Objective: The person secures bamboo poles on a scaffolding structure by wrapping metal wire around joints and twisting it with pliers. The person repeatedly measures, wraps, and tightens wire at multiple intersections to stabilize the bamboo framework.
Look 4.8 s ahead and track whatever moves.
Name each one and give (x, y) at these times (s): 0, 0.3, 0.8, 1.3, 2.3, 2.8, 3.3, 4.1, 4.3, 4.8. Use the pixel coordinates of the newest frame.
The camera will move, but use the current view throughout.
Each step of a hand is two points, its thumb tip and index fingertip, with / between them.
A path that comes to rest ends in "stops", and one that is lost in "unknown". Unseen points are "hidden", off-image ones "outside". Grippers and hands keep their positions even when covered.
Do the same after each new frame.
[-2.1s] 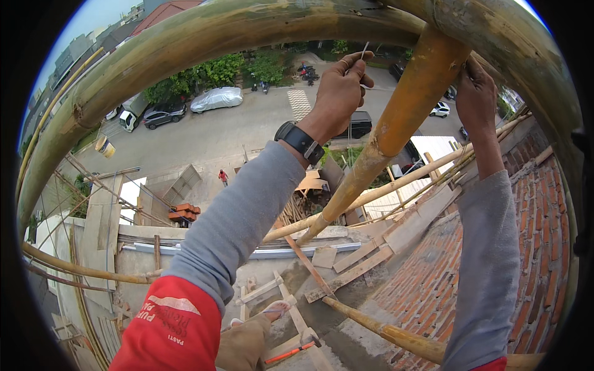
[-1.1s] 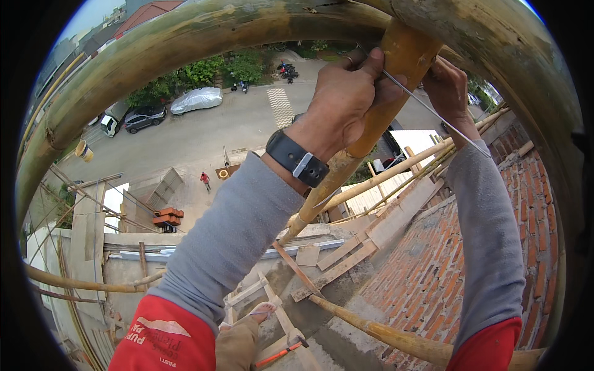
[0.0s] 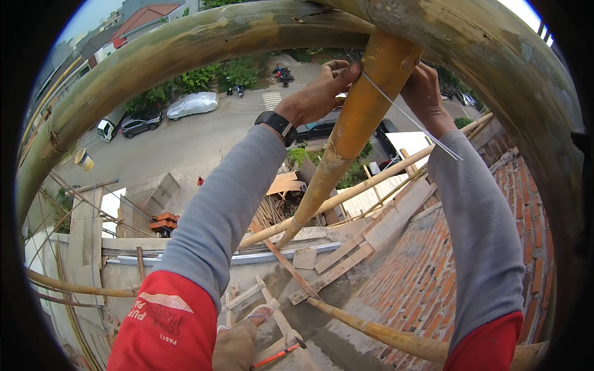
thin metal tie wire: (373, 83) (367, 80) (370, 88) (366, 82) (377, 85) (378, 97) (378, 84) (388, 106) (400, 89) (396, 80)
left hand: (353, 64)/(373, 78) (354, 64)/(380, 73) (354, 68)/(376, 59) (358, 74)/(373, 64) (362, 74)/(343, 55) (361, 75)/(348, 64) (377, 85)/(363, 71) (405, 80)/(403, 96) (411, 85)/(407, 105) (379, 79)/(367, 88)
right hand: (393, 71)/(392, 63) (394, 72)/(390, 60) (407, 64)/(404, 55) (405, 54)/(404, 47) (480, 63)/(477, 56) (454, 119)/(435, 101) (452, 92)/(437, 84) (369, 128)/(363, 139) (393, 113)/(401, 110) (388, 88)/(405, 90)

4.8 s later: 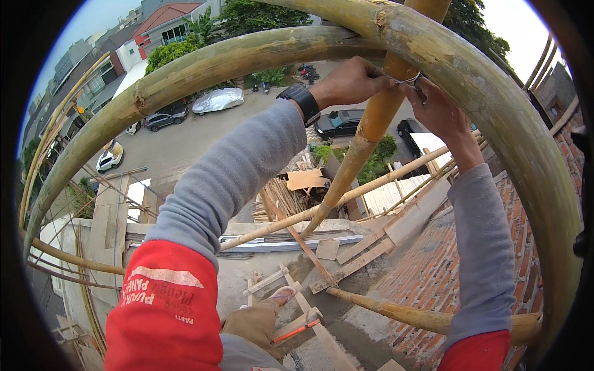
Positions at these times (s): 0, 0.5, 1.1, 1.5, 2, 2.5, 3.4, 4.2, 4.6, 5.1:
thin metal tie wire: (410, 81) (407, 83) (401, 85) (399, 88) (402, 82) (403, 89) (405, 87) stops
long steel pincer pliers: hidden hidden hidden hidden hidden hidden hidden (403, 335) (424, 163) (426, 137)
left hand: (393, 81)/(386, 87) (405, 81)/(409, 92) (352, 9)/(353, 5) (320, 42)/(280, 35) (322, 46)/(281, 42) (320, 46)/(279, 39) (295, 31)/(285, 21) (367, 70)/(398, 12) (392, 75)/(411, 18) outside
right hand: (399, 87)/(413, 89) (391, 87)/(393, 93) (397, 81)/(389, 97) (410, 93)/(385, 83) (397, 101)/(412, 87) (417, 100)/(397, 92) outside (399, 331)/(389, 331) (413, 167)/(416, 155) (418, 139)/(427, 126)

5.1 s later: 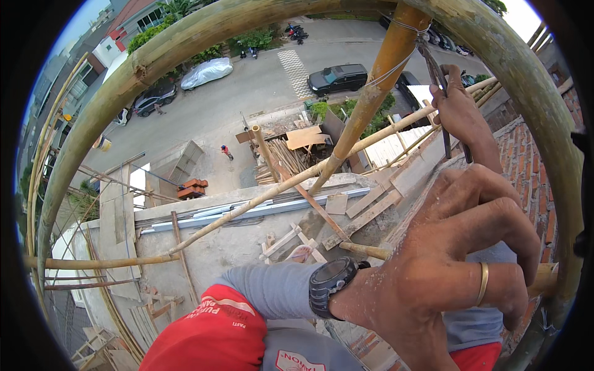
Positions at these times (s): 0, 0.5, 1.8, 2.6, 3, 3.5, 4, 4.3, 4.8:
long steel pincer pliers: (439, 85) (428, 95) (429, 93) (433, 90) (437, 84) (420, 65) (420, 87) (423, 92) (421, 70)
left hand: (467, 360)/(487, 303) (379, 173)/(387, 177) (390, 15)/(402, 21) (384, 11)/(400, 13) (380, 10)/(399, 15) (382, 11)/(401, 18) (364, 41)/(371, 44) (428, 58)/(437, 80) (449, 69)/(432, 80)
right hand: (433, 87)/(439, 75) (420, 80)/(409, 94) (417, 124)/(420, 114) (440, 106)/(418, 108) (446, 100)/(435, 102) (411, 81)/(417, 83) (427, 118)/(404, 121) (420, 126)/(408, 127) (409, 111)/(419, 108)

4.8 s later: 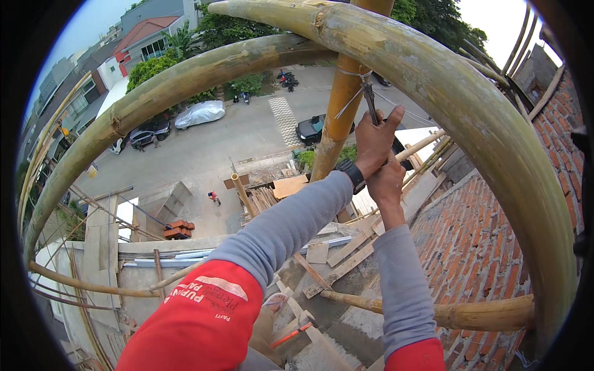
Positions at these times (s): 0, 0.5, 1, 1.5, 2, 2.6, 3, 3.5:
long steel pincer pliers: (374, 116) (373, 118) (373, 143) (369, 128) (363, 142) (358, 135) (409, 217) (462, 269)
left hand: (400, 111)/(386, 125) (390, 119)/(387, 121) (392, 111)/(377, 120) (387, 124)/(382, 124) (383, 108)/(370, 120) (359, 130)/(358, 128) (356, 86)/(359, 85) (336, 107)/(360, 101)
right hand: (365, 160)/(376, 155) (360, 149)/(364, 145) (356, 182)/(356, 178) (360, 171)/(372, 161) (345, 173)/(347, 166) (371, 173)/(356, 150) (410, 272)/(407, 238) (429, 326)/(433, 303)

